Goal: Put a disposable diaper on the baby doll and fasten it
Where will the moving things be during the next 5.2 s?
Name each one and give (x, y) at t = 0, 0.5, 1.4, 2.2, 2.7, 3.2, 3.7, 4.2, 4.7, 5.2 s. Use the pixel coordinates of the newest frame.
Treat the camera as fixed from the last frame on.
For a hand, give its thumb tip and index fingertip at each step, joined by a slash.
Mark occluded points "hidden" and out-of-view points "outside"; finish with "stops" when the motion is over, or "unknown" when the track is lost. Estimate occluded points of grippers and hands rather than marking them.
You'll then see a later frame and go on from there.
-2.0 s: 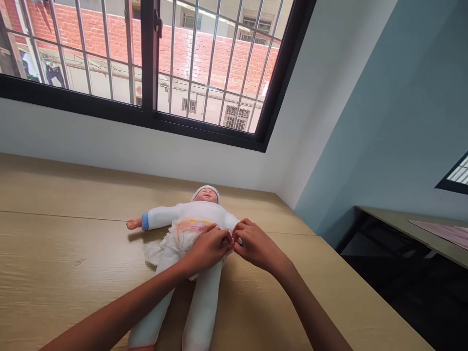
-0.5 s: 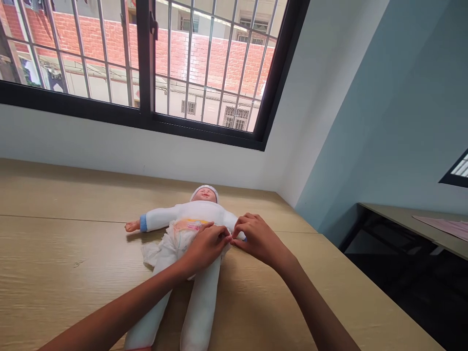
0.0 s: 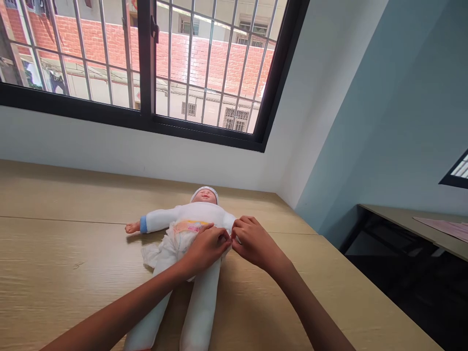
white disposable diaper with colorful print: (182, 242) (182, 243) (189, 243) (199, 245) (193, 243) (197, 243) (197, 243) (195, 244) (191, 244) (196, 246)
left hand: (229, 241)/(227, 248) (230, 242)/(228, 247) (236, 266)/(231, 253) (249, 299)/(235, 294) (248, 277)/(237, 255) (248, 277)/(237, 267) (249, 278)/(238, 270) (249, 286)/(239, 273) (246, 274)/(236, 245) (180, 216)/(185, 218)
right hand: (235, 239)/(235, 244) (236, 239)/(234, 244) (245, 240)/(242, 232) (245, 233)/(244, 226) (243, 236)/(242, 228) (235, 232)/(235, 225) (227, 227)/(231, 223) (219, 224)/(216, 218) (244, 202)/(232, 207) (250, 201)/(236, 208)

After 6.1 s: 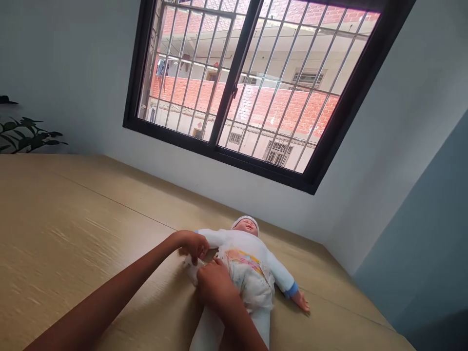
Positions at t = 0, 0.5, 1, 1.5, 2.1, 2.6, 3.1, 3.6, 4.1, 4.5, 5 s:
white disposable diaper with colorful print: (244, 276) (253, 277) (256, 277) (234, 283) (243, 284) stops
left hand: (193, 269)/(199, 261) (197, 258)/(202, 252) (209, 250)/(198, 251) (215, 249)/(205, 253) (232, 252)/(218, 256) (240, 261)/(236, 263) (239, 267)/(232, 262) (240, 266)/(237, 257) (242, 263)/(239, 257) (239, 269)/(232, 262) (238, 264)/(230, 260)
right hand: (201, 293)/(196, 291) (221, 267)/(217, 266) (214, 265)/(217, 263) (230, 256)/(226, 255) (237, 263)/(234, 250) (235, 268)/(232, 255) (244, 257)/(238, 245) (256, 253)/(257, 242) (257, 272)/(254, 263) (255, 276)/(254, 270) (252, 271)/(256, 271)

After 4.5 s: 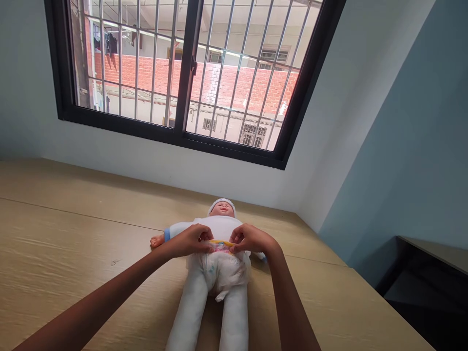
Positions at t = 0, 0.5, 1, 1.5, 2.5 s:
left hand: (216, 251)/(210, 247) (214, 247)/(208, 245) (216, 243)/(214, 243) (221, 247)/(214, 250) (219, 242)/(217, 246)
right hand: (234, 254)/(233, 249) (230, 250)/(234, 250) (231, 245)/(235, 247) (228, 248)/(234, 253) (228, 243)/(224, 237)

